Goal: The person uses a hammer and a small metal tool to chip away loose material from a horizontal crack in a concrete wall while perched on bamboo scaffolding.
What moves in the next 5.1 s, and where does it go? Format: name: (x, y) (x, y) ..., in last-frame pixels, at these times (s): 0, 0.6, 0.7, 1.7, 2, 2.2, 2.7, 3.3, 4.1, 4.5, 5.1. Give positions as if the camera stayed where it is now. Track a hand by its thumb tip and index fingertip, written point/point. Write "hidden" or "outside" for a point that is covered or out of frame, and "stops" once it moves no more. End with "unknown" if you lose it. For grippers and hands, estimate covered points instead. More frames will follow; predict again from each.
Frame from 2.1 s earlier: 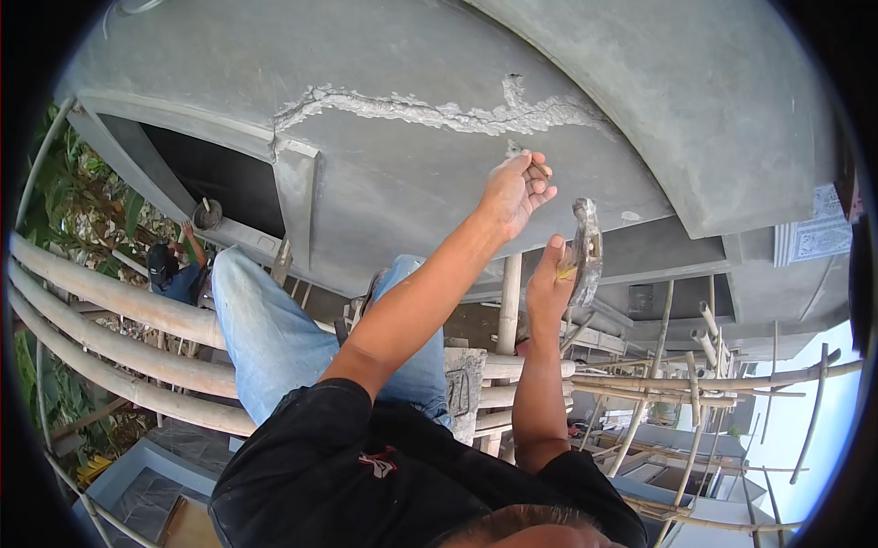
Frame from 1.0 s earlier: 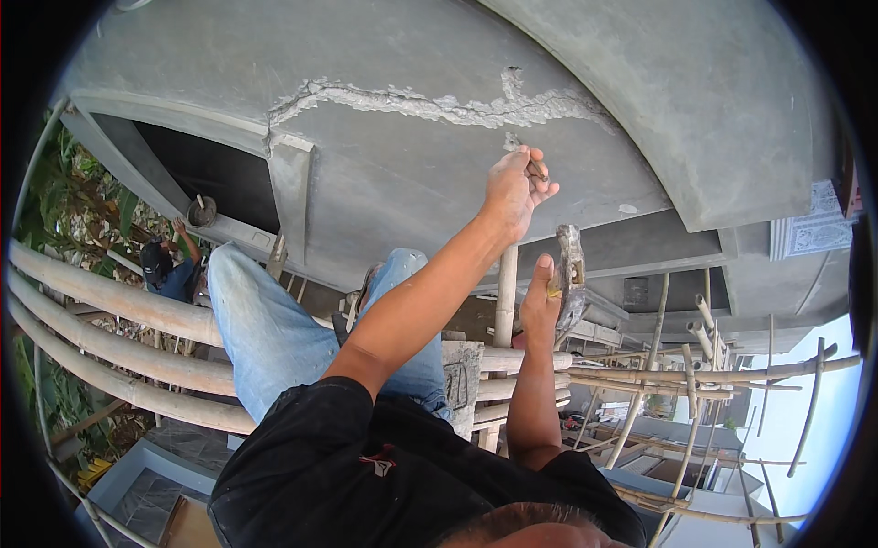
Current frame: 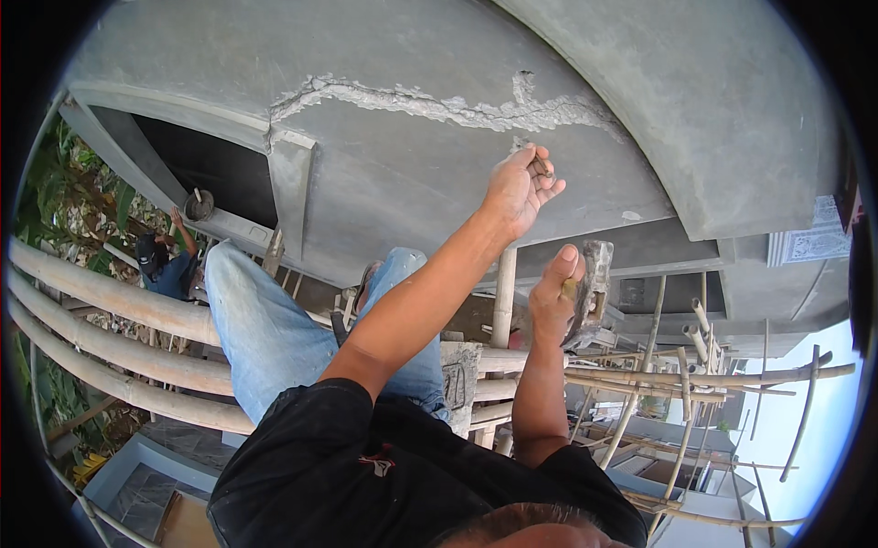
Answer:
yellow-handled claw hammer: (590, 289) (600, 263) (592, 228) (597, 262) (595, 285) (593, 302) (562, 298) (569, 301) (554, 217) (572, 252) (550, 284)
thin metal nail used as a chisel: (536, 164) (545, 156) (554, 167) (530, 161) (528, 202) (529, 215) (534, 180) (533, 162) (527, 157) (530, 161) (517, 154)
left hand: (530, 146)/(543, 154) (535, 140)/(549, 149) (539, 145)/(553, 154) (525, 164)/(539, 176) (525, 193)/(536, 198) (528, 210)/(537, 215) (530, 163)/(542, 170) (525, 147)/(538, 149) (523, 141)/(538, 143) (521, 148)/(537, 150) (514, 140)/(530, 142)
right hand: (554, 242)/(549, 248) (565, 228)/(553, 251) (569, 226)/(560, 243) (561, 253)/(552, 281) (555, 271)/(547, 299) (556, 285)/(543, 311) (529, 282)/(525, 298) (536, 276)/(532, 291) (538, 231)/(537, 233) (539, 236)/(537, 244) (534, 238)/(537, 263)

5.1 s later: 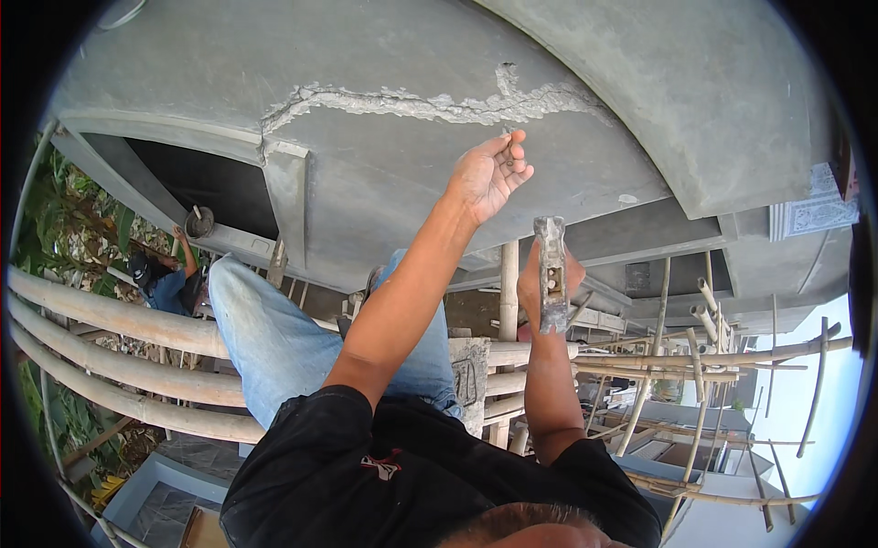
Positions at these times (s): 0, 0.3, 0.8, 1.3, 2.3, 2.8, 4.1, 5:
yellow-handled claw hammer: (551, 275) (517, 246) (546, 245) (583, 272) (599, 189) (546, 119) (594, 152) (580, 165)
thin metal nail used as a chisel: (509, 148) (507, 150) (513, 160) (525, 146) (532, 143) (487, 112) (515, 116) (506, 110)
left hand: (505, 135)/(521, 135) (505, 134)/(521, 135) (509, 146)/(525, 149) (518, 131)/(534, 130) (520, 129)/(534, 129) (490, 115)/(493, 111) (516, 126)/(514, 121) (506, 117)/(510, 110)
right hand: (532, 230)/(537, 256) (525, 224)/(533, 249) (527, 249)/(536, 262) (548, 254)/(550, 261) (567, 173)/(567, 175) (517, 132)/(524, 142) (575, 189)/(589, 199) (567, 195)/(582, 211)

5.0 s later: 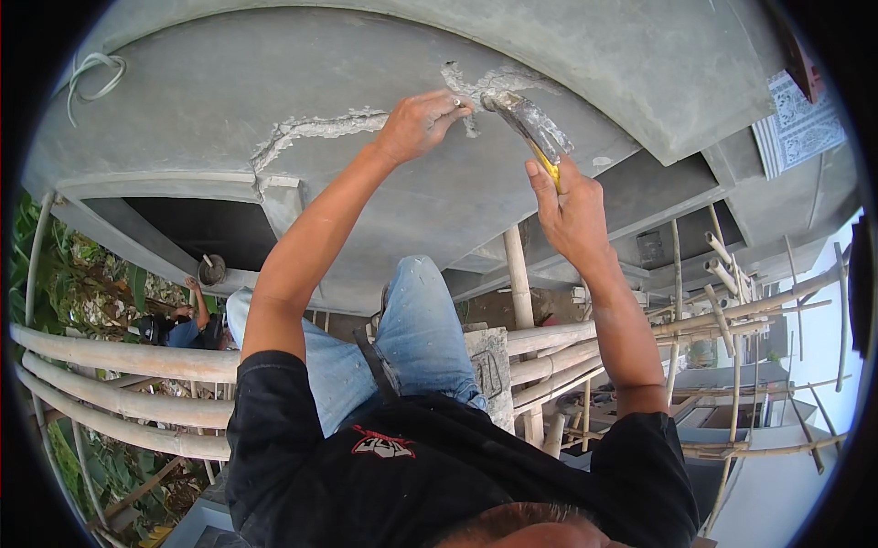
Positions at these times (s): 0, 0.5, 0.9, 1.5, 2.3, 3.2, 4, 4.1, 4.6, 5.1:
yellow-handled claw hammer: (535, 137) (498, 130) (536, 149) (527, 139) (531, 156) (566, 168) (578, 189) (559, 165) (499, 126) (547, 203)
thin metal nail used as a chisel: (462, 105) (453, 114) (467, 113) (465, 105) (466, 107) (468, 112) (472, 105) (472, 104) (457, 112) (442, 121)
left hand: (464, 112)/(466, 105) (450, 129)/(465, 114) (464, 122)/(472, 116) (467, 115)/(468, 112) (463, 115)/(468, 108) (464, 120)/(467, 110) (488, 125)/(492, 114) (475, 115)/(479, 104) (465, 121)/(469, 111) (447, 126)/(449, 118)
right hand: (528, 167)/(549, 179) (512, 173)/(535, 172) (525, 179)/(548, 185) (523, 165)/(544, 172) (523, 184)/(544, 180) (544, 198)/(550, 192) (549, 214)/(549, 217) (533, 190)/(537, 187) (514, 168)/(531, 176) (532, 226)/(533, 227)

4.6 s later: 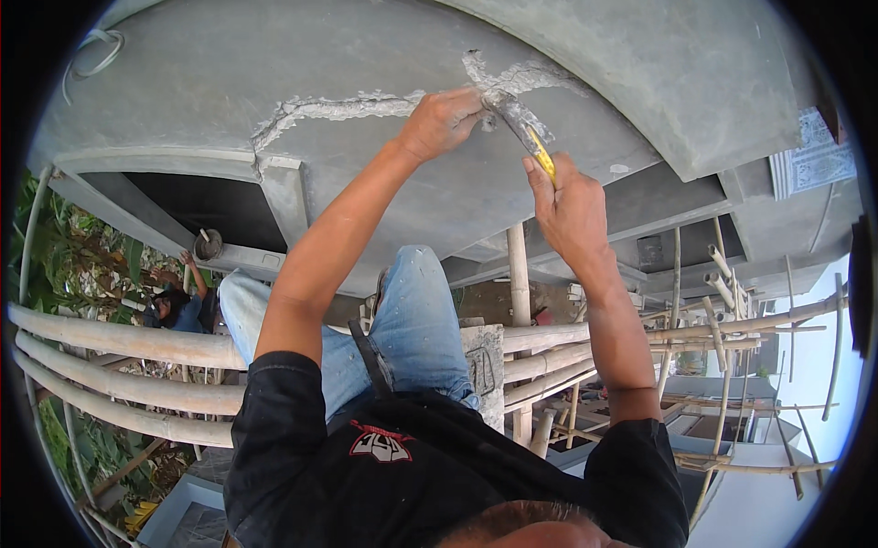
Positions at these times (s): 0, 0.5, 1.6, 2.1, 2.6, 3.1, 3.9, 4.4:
yellow-handled claw hammer: (524, 129) (564, 214) (430, 215) (416, 187) (409, 181) (409, 180) (531, 217) (552, 232)
thin metal nail used as a chisel: (479, 109) (462, 116) (475, 111) (477, 103) (477, 101) (476, 101) (455, 111) (478, 90)
left hand: (487, 118)/(492, 108) (467, 122)/(471, 113) (468, 125)/(477, 119) (467, 122)/(472, 115) (464, 121)/(470, 114) (466, 118)/(470, 112) (460, 112)/(464, 109) (480, 98)/(477, 100)
right hand: (535, 176)/(552, 185) (546, 237)/(546, 237) (486, 227)/(511, 220) (491, 212)/(515, 206) (477, 208)/(504, 203) (482, 203)/(509, 200) (538, 243)/(553, 248) (540, 256)/(549, 263)

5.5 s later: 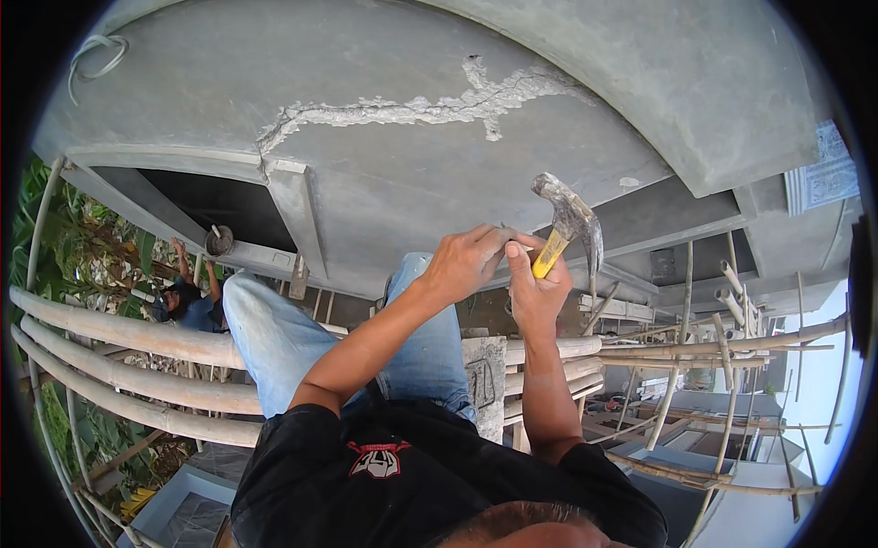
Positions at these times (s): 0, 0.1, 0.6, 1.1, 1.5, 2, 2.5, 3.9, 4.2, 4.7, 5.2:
yellow-handled claw hammer: (565, 230) (558, 228) (568, 212) (589, 194) (596, 223) (591, 226) (615, 245) (628, 244) (571, 187) (595, 223) (638, 226)
thin metal nail used as a chisel: (506, 236) (507, 231) (511, 195) (517, 156) (519, 147) (523, 146) (524, 141) (523, 137) (525, 136) (522, 157) (521, 132)
left hand: (502, 250)/(515, 235) (503, 245)/(513, 231) (507, 195)/(511, 190) (508, 147)/(518, 145) (510, 140)/(521, 139) (511, 139)/(521, 136) (514, 136)/(521, 132) (514, 134)/(521, 131) (514, 133)/(519, 129) (513, 150)/(525, 146) (510, 128)/(518, 122)
right hand: (510, 246)/(518, 240) (511, 249)/(516, 246) (519, 227)/(521, 228) (544, 213)/(550, 205) (556, 236)/(559, 231) (552, 227)/(553, 237) (559, 222)/(565, 242) (561, 214)/(564, 223) (569, 208)/(570, 225) (561, 225)/(565, 232) (577, 214)/(578, 240)

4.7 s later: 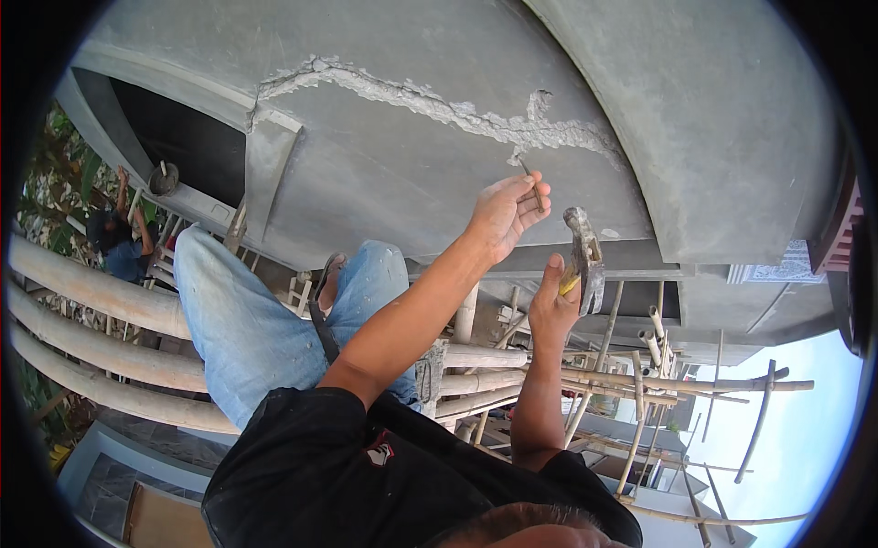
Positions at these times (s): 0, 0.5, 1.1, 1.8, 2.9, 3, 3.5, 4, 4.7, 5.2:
yellow-handled claw hammer: (580, 263) (622, 279) (644, 286) (595, 218) (590, 222) (590, 227) (596, 205) (573, 189) (597, 199) (590, 201)
thin metal nail used as a chisel: (532, 186) (541, 165) (543, 163) (535, 173) (526, 126) (525, 125) (529, 141) (520, 138) (512, 127) (518, 143)
left hand: (527, 177)/(538, 177) (533, 158)/(542, 155) (535, 159)/(544, 156) (531, 166)/(542, 165) (521, 129)/(526, 126) (522, 128)/(528, 126) (520, 142)/(531, 138) (516, 142)/(522, 137) (512, 133)/(521, 131) (513, 141)/(526, 140)
right hand: (552, 258)/(550, 264) (574, 255)/(565, 275) (591, 247)/(578, 273) (554, 211)/(561, 207) (568, 244)/(559, 234) (571, 253)/(561, 244) (576, 234)/(572, 239) (562, 222)/(574, 230) (580, 230)/(582, 238) (571, 232)/(575, 238)

